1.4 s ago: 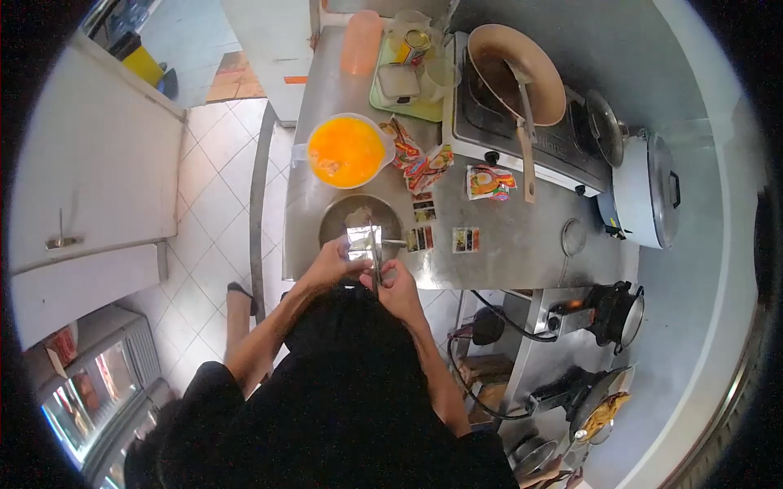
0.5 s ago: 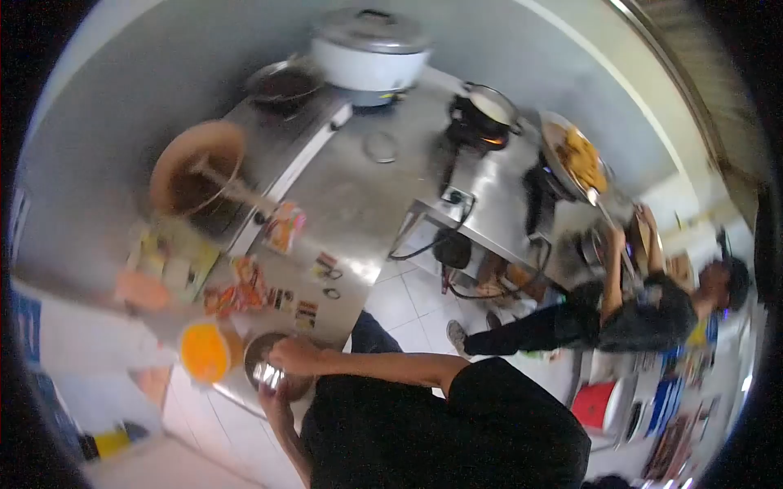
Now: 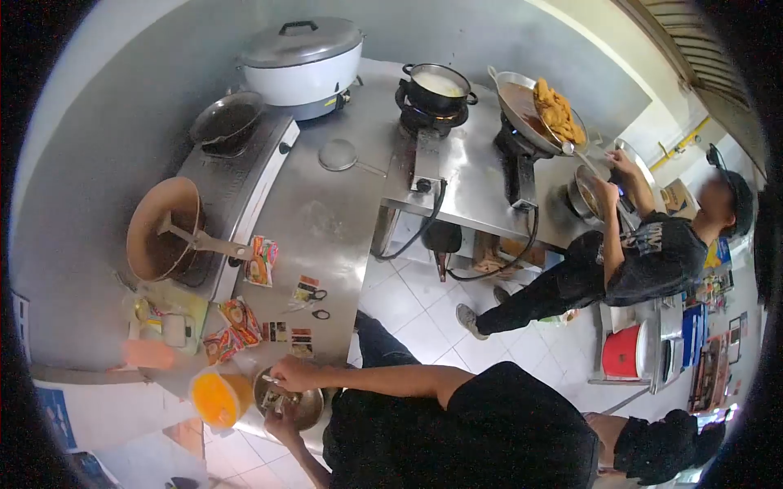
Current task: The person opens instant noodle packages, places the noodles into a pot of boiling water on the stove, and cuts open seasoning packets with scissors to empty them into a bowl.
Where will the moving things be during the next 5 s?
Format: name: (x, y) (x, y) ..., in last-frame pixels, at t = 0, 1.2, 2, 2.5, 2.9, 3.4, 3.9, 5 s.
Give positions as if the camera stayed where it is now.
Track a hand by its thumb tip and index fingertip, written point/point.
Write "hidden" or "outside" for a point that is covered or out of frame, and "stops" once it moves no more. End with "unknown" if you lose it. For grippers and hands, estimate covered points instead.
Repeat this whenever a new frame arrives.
silver foil seasoning packet: (278, 399) (272, 399) (275, 402) (273, 401) (276, 399) (278, 391) (277, 395) (274, 231)
left hand: (288, 396)/(282, 396) (272, 397)/(264, 391) (276, 411)/(264, 405) (269, 404)/(257, 399) (274, 404)/(267, 401) (276, 391)/(268, 386) (281, 390)/(270, 386) (253, 272)/(244, 266)
right hand: (280, 379)/(280, 377) (265, 240)/(264, 237) (270, 390)/(269, 389) (274, 391)/(272, 388) (270, 380)/(273, 378) (267, 381)/(270, 380) (278, 385)/(279, 382) (274, 224)/(278, 225)

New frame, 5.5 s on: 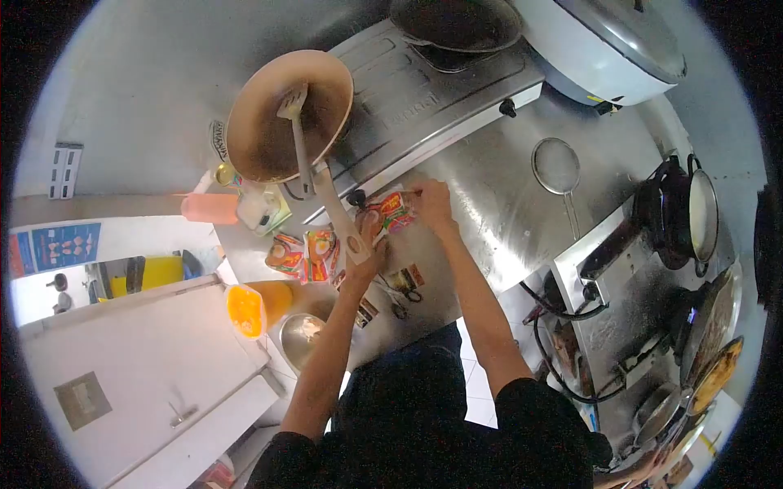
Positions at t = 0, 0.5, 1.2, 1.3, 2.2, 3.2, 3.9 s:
black-handled scissors: (398, 296) (398, 296) (398, 296) (398, 296) (398, 296) (399, 295) (364, 378)
clear oil and sauce sachet: (405, 279) (405, 279) (410, 266) (406, 257) (349, 339) (302, 357) (299, 356)
left hand: (384, 236)/(372, 210) (391, 232)/(376, 204) (401, 257)/(397, 259) (398, 257)/(396, 260) (348, 342)/(355, 345) (279, 360)/(290, 351) (285, 365)/(278, 344)
right hand: (405, 190)/(413, 184) (393, 204)/(397, 200) (425, 261)/(425, 253) (423, 262)/(424, 257) (358, 351)/(363, 347) (394, 322)/(401, 308) (332, 410)/(336, 384)

